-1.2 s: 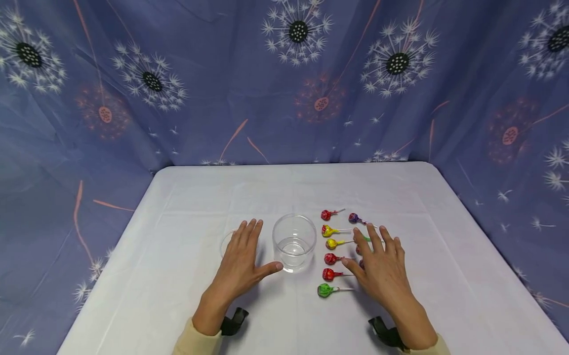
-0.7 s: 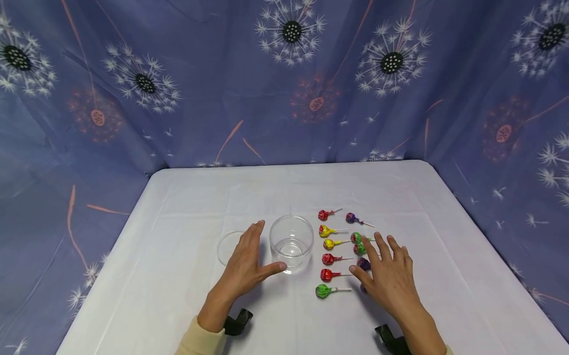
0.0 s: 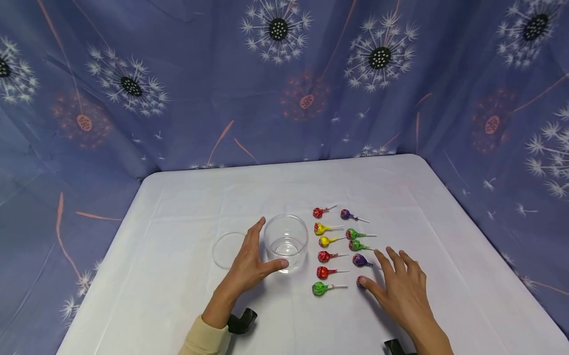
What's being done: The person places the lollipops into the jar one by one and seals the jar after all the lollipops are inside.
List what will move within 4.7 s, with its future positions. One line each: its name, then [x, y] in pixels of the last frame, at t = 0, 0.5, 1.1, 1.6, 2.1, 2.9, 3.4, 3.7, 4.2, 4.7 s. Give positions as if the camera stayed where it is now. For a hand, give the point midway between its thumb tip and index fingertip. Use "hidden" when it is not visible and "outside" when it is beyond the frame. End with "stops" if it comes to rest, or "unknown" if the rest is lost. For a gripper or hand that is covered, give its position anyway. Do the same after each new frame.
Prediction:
purple lollipop: [361, 283] [361, 283] [361, 283] [361, 283] [364, 282] [359, 274] [340, 251] [327, 237] [307, 226] [286, 231]
right hand: [374, 268] [384, 281] [386, 296] [389, 297] [391, 291] [372, 269] [353, 245] [339, 230] [314, 218] [290, 223]

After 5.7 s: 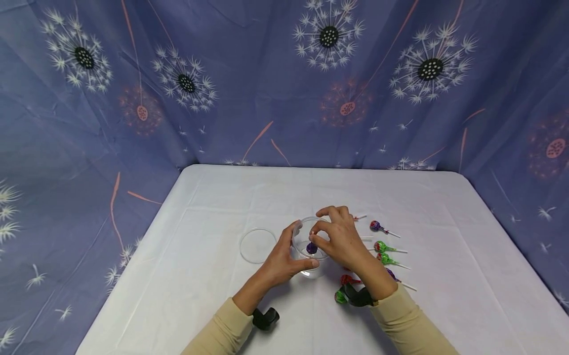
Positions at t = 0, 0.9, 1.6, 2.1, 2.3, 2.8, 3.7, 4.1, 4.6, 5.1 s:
purple lollipop: [392, 276] [392, 276] [392, 276] [392, 276] [392, 276] [392, 276] [393, 275] [390, 265] [362, 241] [339, 233]
right hand: [316, 238] [353, 236] [403, 262] [416, 279] [417, 283] [415, 288] [412, 276] [404, 262] [374, 236] [344, 226]

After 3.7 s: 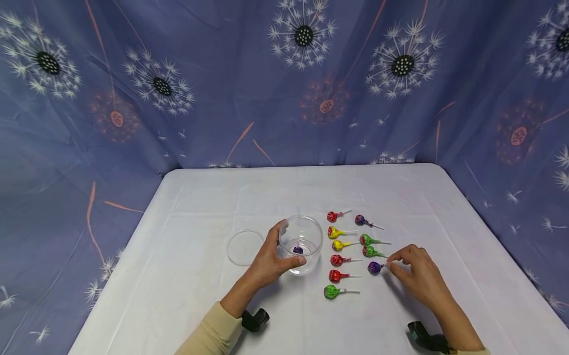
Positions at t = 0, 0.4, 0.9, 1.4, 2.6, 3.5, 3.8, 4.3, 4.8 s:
purple lollipop: [376, 267] [373, 257] [344, 236] [322, 229] [301, 241] stops
right hand: [394, 266] [386, 253] [356, 230] [327, 222] [304, 233] [326, 225] [350, 227] [381, 237] [394, 250]

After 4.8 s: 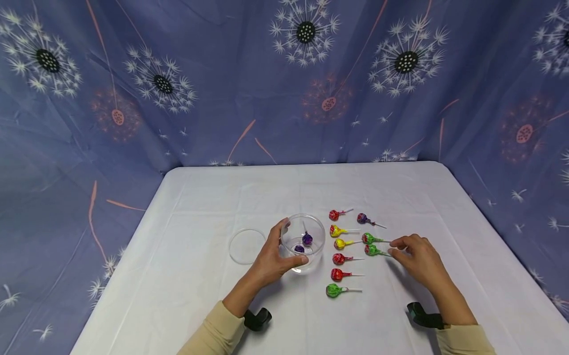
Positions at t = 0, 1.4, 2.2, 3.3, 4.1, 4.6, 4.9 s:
green lollipop: [373, 250] hidden [351, 231] [301, 236] [300, 238] [298, 246] [297, 245]

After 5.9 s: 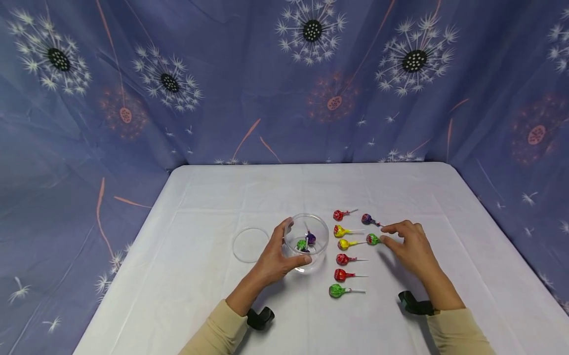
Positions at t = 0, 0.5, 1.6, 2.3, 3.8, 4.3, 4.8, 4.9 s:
green lollipop: [373, 240] [373, 240] [379, 242] [356, 225] [313, 240] [315, 246] stops
right hand: [388, 236] [394, 242] [394, 235] [370, 218] [318, 232] [318, 232] [334, 222] [341, 223]

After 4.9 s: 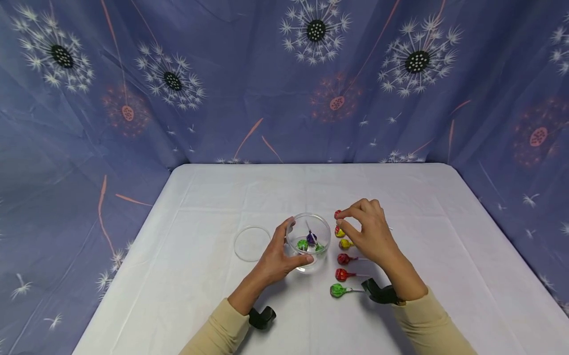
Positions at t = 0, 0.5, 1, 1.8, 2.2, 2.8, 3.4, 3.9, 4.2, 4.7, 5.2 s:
purple lollipop: [369, 220] [369, 220] [369, 220] [369, 220] [370, 220] [372, 224] [361, 215] [342, 216] [326, 222] [306, 230] [298, 235]
right hand: [343, 222] [376, 219] [389, 219] [389, 226] [390, 227] [385, 218] [372, 207] [354, 208] [336, 214] [312, 224] [303, 228]

